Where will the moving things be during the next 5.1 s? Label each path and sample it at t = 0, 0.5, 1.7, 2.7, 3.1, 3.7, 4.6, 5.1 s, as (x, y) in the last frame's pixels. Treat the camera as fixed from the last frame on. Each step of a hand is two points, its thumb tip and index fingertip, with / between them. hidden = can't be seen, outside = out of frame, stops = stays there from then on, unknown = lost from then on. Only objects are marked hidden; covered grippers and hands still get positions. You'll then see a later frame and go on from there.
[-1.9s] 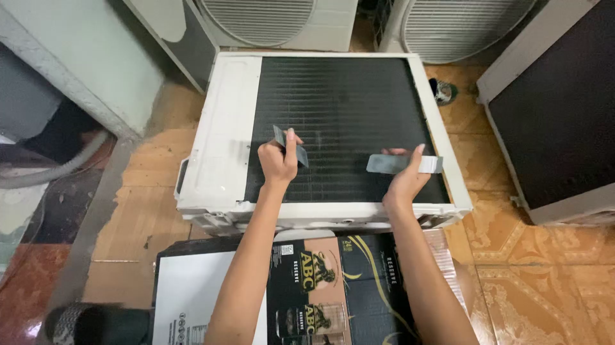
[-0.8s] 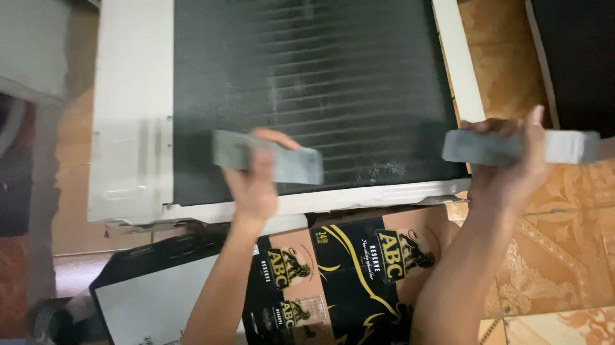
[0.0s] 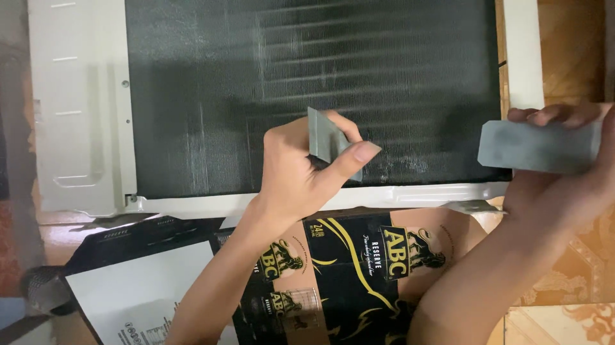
plain gray metal strip: (332, 144) (345, 136) (345, 120) (351, 121) (339, 121) (338, 126) (335, 133) (346, 140)
gray metal strip with white tape: (572, 149) (555, 134) (429, 107) (402, 113) (400, 116) (393, 120) (400, 117) (423, 110)
left hand: (372, 149)/(359, 150) (386, 143)/(364, 134) (387, 138)/(357, 126) (368, 136)/(346, 104) (357, 135)/(342, 110) (356, 141)/(339, 117) (354, 152)/(338, 125) (358, 179)/(341, 121)
right hand: outside/(576, 129) (591, 107)/(553, 118) (437, 83)/(410, 63) (430, 76)/(408, 111) (425, 79)/(398, 112) (412, 88)/(386, 122) (423, 88)/(402, 119) (458, 77)/(436, 114)

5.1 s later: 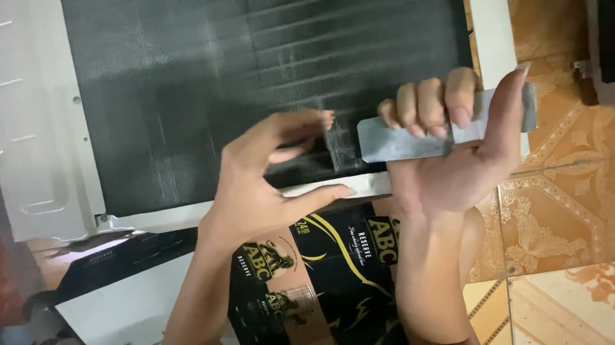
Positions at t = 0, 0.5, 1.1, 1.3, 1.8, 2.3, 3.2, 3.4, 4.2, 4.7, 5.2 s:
plain gray metal strip: (330, 142) (314, 156) (310, 165) (313, 156) (315, 154) (316, 152) (317, 151) (312, 155) (317, 158) (319, 162) (310, 158)
gray metal strip with white tape: (446, 127) (434, 126) (432, 126) (417, 129) (402, 131) (398, 133) (379, 145) (388, 141) (398, 136) (426, 126) (435, 125)
left hand: (343, 195)/(322, 115) (336, 185)/(325, 132) (331, 188)/(322, 137) (333, 184)/(323, 131) (330, 181)/(322, 131) (330, 182)/(319, 130) (329, 182)/(316, 131) (324, 182)/(318, 134) (332, 179)/(320, 134) (326, 174)/(320, 135) (326, 181)/(320, 130)
right hand: (525, 80)/(466, 134) (527, 90)/(451, 130) (520, 80)/(450, 132) (482, 77)/(434, 135) (459, 79)/(413, 134) (450, 85)/(405, 137) (400, 99)/(367, 142) (410, 97)/(380, 145) (441, 89)/(410, 143) (495, 69)/(449, 135) (503, 75)/(459, 130)

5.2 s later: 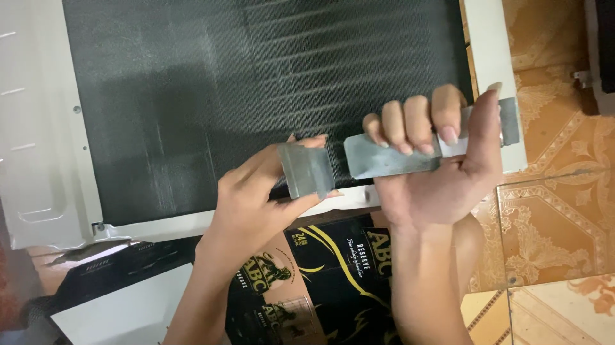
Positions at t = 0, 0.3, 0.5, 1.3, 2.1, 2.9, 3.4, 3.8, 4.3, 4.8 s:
plain gray metal strip: (307, 171) (313, 168) (315, 169) (316, 168) (315, 168) (321, 173) (327, 171) (334, 169) (329, 172) (322, 172)
gray metal strip with white tape: (430, 143) (407, 150) (402, 151) (396, 157) (390, 158) (396, 156) (396, 155) (390, 156) (402, 156) (420, 149)
left hand: (323, 192)/(316, 143) (329, 192)/(318, 141) (329, 194)/(318, 140) (330, 193)/(313, 144) (330, 190)/(313, 146) (330, 193)/(319, 148) (334, 194)/(319, 151) (335, 197)/(318, 145) (334, 197)/(317, 147) (334, 203)/(321, 146)
right hand: (498, 96)/(454, 149) (437, 98)/(414, 149) (428, 101)/(406, 149) (419, 111)/(394, 155) (414, 111)/(389, 155) (430, 108)/(405, 159) (432, 106)/(408, 158) (426, 109)/(405, 163) (450, 105)/(424, 160) (463, 99)/(439, 151)

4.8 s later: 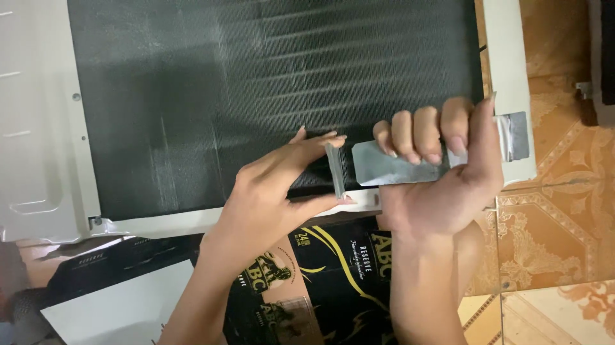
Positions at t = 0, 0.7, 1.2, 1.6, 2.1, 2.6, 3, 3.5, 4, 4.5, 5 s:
gray metal strip with white tape: (440, 153) (427, 156) (423, 158) (423, 156) (422, 157) (419, 160) (420, 159) (407, 165) (408, 160) (421, 155) (421, 156)
right hand: (487, 105)/(460, 156) (465, 106)/(436, 153) (454, 107)/(425, 154) (458, 105)/(427, 155) (459, 105)/(425, 153) (457, 112)/(418, 157) (456, 112)/(422, 157) (429, 120)/(397, 160) (420, 113)/(394, 156) (448, 104)/(422, 148) (454, 105)/(430, 155)

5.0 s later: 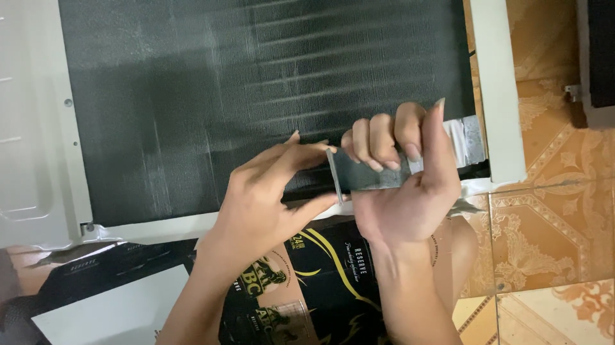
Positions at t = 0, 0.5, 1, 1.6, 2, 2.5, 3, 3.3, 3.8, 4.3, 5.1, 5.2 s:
plain gray metal strip: (334, 175) (331, 173) (331, 171) (337, 169) (333, 169) (326, 170) (329, 168) (319, 171) (326, 168) (330, 169) stops
gray metal strip with white tape: (407, 159) (420, 156) (415, 160) (384, 170) (402, 163) (414, 164) (436, 155) (435, 153) (413, 158) (413, 159) (399, 166) (400, 166)
right hand: (438, 109)/(417, 158) (456, 106)/(435, 157) (447, 112)/(422, 159) (390, 130)/(368, 162) (411, 124)/(391, 159) (440, 115)/(420, 162) (475, 107)/(448, 157) (478, 107)/(449, 153) (443, 108)/(417, 155) (445, 106)/(420, 155) (413, 125)/(387, 163) (412, 125)/(389, 163)

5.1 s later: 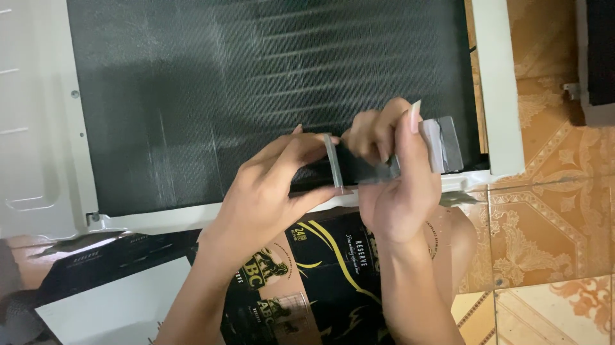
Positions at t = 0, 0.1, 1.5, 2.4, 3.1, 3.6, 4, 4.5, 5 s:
gray metal strip with white tape: (399, 156) (399, 156) (407, 151) (408, 156) (430, 147) (420, 148) (425, 147) (418, 149) (410, 152)
right hand: (412, 115)/(387, 153) (411, 115)/(389, 153) (433, 109)/(416, 153) (438, 117)/(425, 161) (467, 102)/(446, 146) (450, 103)/(432, 148) (463, 103)/(441, 147) (454, 102)/(426, 149) (444, 108)/(414, 152)

